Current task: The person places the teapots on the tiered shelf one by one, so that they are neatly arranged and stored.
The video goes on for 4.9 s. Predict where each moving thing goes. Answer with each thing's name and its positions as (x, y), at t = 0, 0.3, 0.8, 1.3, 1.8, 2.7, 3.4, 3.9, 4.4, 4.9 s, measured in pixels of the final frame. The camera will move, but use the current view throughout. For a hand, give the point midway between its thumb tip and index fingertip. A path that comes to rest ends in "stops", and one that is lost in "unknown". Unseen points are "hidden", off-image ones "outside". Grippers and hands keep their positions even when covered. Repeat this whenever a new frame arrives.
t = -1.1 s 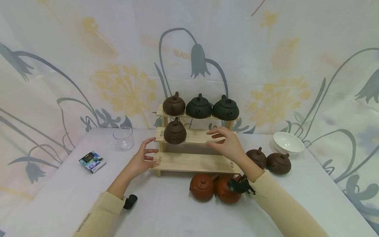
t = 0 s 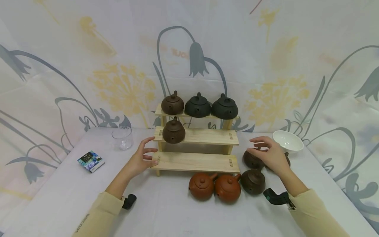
brown clay teapot: (278, 163) (278, 163) (278, 163) (278, 163) (278, 162) (278, 162) (283, 161) (274, 155) (257, 149) (236, 145)
right hand: (250, 144) (257, 147) (272, 153) (281, 156) (282, 157) (277, 158) (284, 157) (274, 151) (257, 146) (235, 142)

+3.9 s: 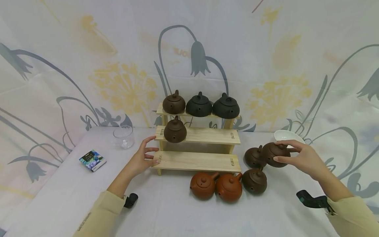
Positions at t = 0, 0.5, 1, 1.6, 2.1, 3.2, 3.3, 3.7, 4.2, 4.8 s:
brown clay teapot: (275, 154) (259, 148) (238, 144) (214, 138) (201, 132) stops
right hand: (276, 150) (258, 145) (237, 142) (214, 135) (205, 129) (236, 143) (240, 146) (255, 154) (262, 157) (255, 156)

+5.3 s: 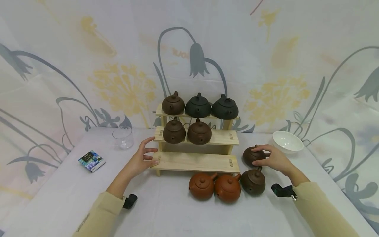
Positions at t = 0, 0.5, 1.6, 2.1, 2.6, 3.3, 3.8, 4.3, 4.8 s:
brown clay teapot: (254, 157) (256, 152) (234, 138) (227, 135) stops
right hand: (253, 156) (254, 152) (236, 141) (229, 138) (235, 141) (250, 163) (253, 174) (254, 179) (253, 179)

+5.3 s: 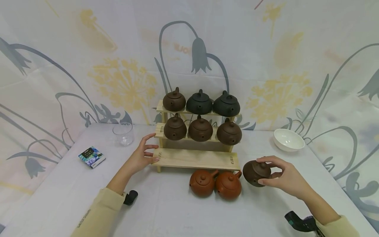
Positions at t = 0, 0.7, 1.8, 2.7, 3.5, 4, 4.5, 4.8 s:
brown clay teapot: (257, 172) (230, 168) (186, 163) (174, 157) stops
right hand: (258, 170) (231, 165) (186, 162) (175, 155) (198, 163) (217, 172) (230, 177) (231, 181)

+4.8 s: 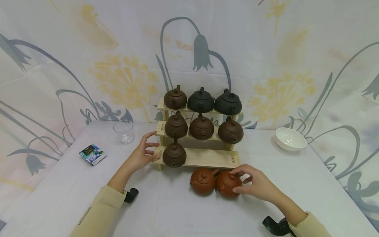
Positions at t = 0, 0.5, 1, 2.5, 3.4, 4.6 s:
red-orange clay teapot: (229, 184) (229, 184) (230, 183) (199, 155) stops
red-orange clay teapot: (203, 181) (203, 181) (203, 181) (203, 181) (203, 182) (210, 198)
right hand: (232, 180) (227, 183) (227, 182) (201, 155) (211, 180) (211, 200)

